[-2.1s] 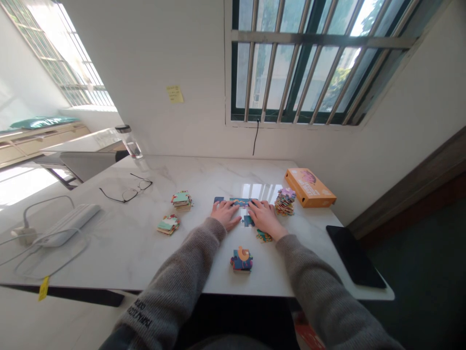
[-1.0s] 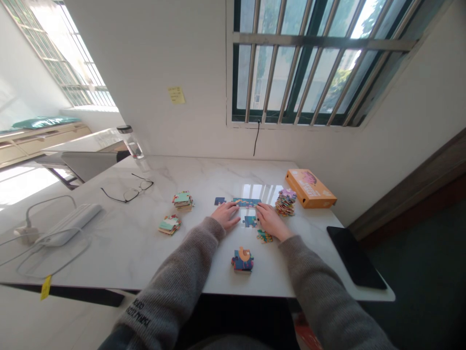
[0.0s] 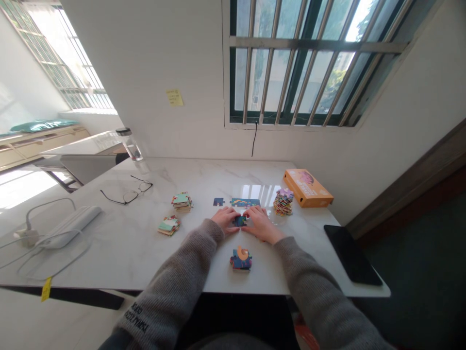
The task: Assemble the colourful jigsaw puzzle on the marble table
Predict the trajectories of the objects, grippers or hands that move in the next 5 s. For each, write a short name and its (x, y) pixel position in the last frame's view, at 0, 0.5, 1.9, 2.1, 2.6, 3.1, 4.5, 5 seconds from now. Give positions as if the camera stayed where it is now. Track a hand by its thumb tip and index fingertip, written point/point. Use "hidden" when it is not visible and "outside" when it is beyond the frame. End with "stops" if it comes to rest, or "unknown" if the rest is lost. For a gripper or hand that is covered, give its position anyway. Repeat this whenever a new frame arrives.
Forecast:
teal and blue puzzle piece: (240, 221) (235, 220) (236, 220) (236, 220) (236, 220) (237, 220) (236, 218) (230, 213)
blue and orange puzzle piece: (242, 256) (242, 256) (241, 252) (237, 230) (240, 217) (249, 218) (244, 227) (244, 227)
left hand: (237, 229)/(241, 216) (234, 226)/(236, 215) (233, 264)/(236, 254) (231, 240)/(233, 235) (236, 226)/(237, 220) (232, 227)/(236, 222) (231, 227)/(230, 221) (225, 221)/(226, 215)
right hand: (242, 228)/(243, 218) (261, 208)/(255, 207) (256, 213)/(250, 211) (255, 213)/(249, 212) (242, 217)/(238, 209) (252, 211)/(251, 207) (241, 223)/(236, 212) (248, 215)/(243, 209)

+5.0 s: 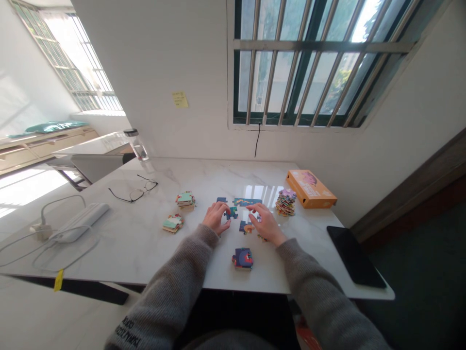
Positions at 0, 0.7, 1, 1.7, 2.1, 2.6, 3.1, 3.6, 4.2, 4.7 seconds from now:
teal and blue puzzle piece: (232, 212) (229, 210) (228, 208) (230, 199) (230, 200) (231, 200) (232, 201) stops
left hand: (227, 220)/(229, 215) (224, 217)/(226, 214) (222, 216)/(225, 212) (225, 204)/(230, 201) (227, 203)/(232, 202) (229, 205)/(234, 202) (232, 207)/(234, 201) (232, 212)/(235, 205) (227, 210)/(229, 199) (220, 203)/(223, 199)

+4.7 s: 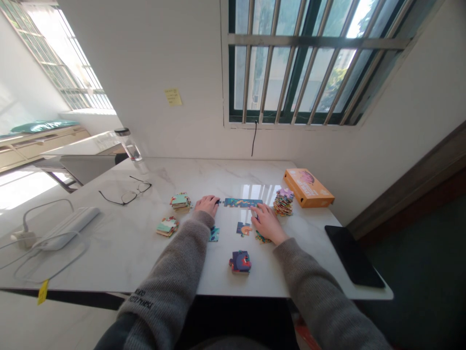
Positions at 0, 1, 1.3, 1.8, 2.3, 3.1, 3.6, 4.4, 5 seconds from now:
navy puzzle piece with red patch: (240, 260) (240, 260) (240, 260) (240, 260) (240, 260) (240, 260) (241, 258) (246, 228) (232, 215)
left hand: (217, 204)/(219, 200) (233, 212)/(235, 204) (234, 212)/(236, 204) (233, 212)/(234, 202) (228, 213)/(229, 207) (228, 213)/(230, 208) (232, 223)/(235, 222) (242, 228)/(243, 221) (230, 211)/(228, 209)
right hand: (254, 217)/(252, 207) (254, 216)/(252, 207) (254, 216)/(252, 207) (254, 216)/(252, 207) (259, 213)/(254, 207) (242, 243)/(239, 242) (241, 269)/(240, 258) (245, 237)/(248, 222) (251, 219)/(244, 217)

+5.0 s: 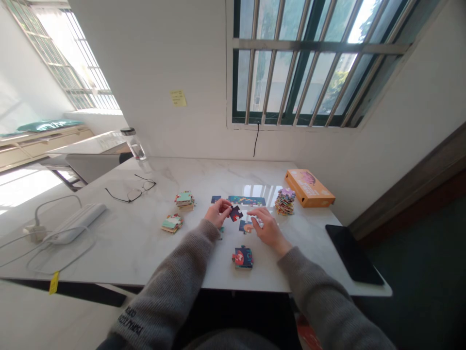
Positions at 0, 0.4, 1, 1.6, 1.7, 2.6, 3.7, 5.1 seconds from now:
blue and orange puzzle piece: (246, 227) (246, 227) (246, 227) (247, 224) (247, 224) (235, 212) (221, 201) (223, 197)
dark blue corner puzzle piece: (216, 198) (216, 198) (216, 198) (216, 198) (216, 198) (216, 198) (206, 196) hidden
navy puzzle piece with red patch: (234, 213) (226, 215) (227, 216) (230, 220) (232, 220) stops
left hand: (233, 209)/(231, 207) (225, 209)/(224, 206) (225, 210)/(226, 206) (231, 224)/(232, 216) (232, 226)/(234, 218) (231, 218)/(237, 202) (221, 206)/(222, 196) (228, 208)/(229, 201)
right hand: (254, 217)/(247, 215) (270, 213)/(264, 212) (258, 220)/(255, 217) (248, 230)/(244, 218) (248, 229)/(244, 218) (249, 213)/(246, 212) (256, 216)/(251, 211) (257, 211)/(253, 204)

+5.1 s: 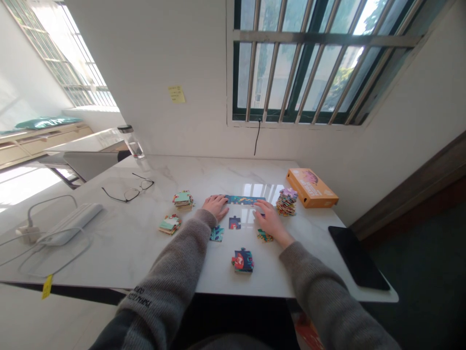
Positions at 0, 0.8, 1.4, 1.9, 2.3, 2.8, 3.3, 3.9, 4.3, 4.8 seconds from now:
dark blue corner puzzle piece: hidden hidden hidden hidden hidden (217, 200) (213, 199) (208, 197) (210, 198) (206, 196)
left hand: (228, 208)/(229, 201) (230, 209)/(232, 201) (221, 205)/(223, 195) (217, 206)/(220, 194) (217, 206)/(219, 192) (216, 206)/(220, 198) (217, 206)/(219, 196) (226, 209)/(229, 202) stops
right hand: (257, 212)/(253, 205) (257, 212)/(253, 206) (245, 207)/(240, 202) (224, 201)/(220, 197) (225, 202)/(221, 197) (228, 202)/(226, 201) (226, 202)/(223, 200) (246, 211)/(243, 203) (248, 216)/(246, 206) (252, 214)/(250, 205)

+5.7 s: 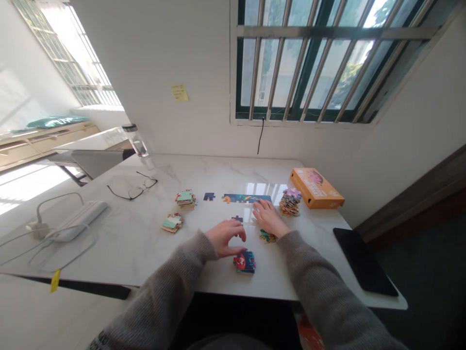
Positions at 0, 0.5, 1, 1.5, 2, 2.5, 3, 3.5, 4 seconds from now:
puzzle piece with red-haired figure: (245, 260) (244, 260) (243, 255) (242, 256) (241, 254) (239, 215) (240, 216) (245, 214) (246, 216)
left hand: (244, 249)/(244, 244) (237, 272)/(240, 262) (236, 264)/(244, 257) (237, 262)/(240, 257) (232, 259)/(238, 257) (233, 222)/(236, 220) stops
right hand: (255, 211)/(255, 203) (255, 212)/(254, 203) (255, 212)/(254, 202) (254, 212)/(254, 202) (254, 213)/(254, 202) (254, 213)/(254, 203) (248, 209)/(243, 200) (247, 211)/(248, 211) (248, 213)/(246, 209)

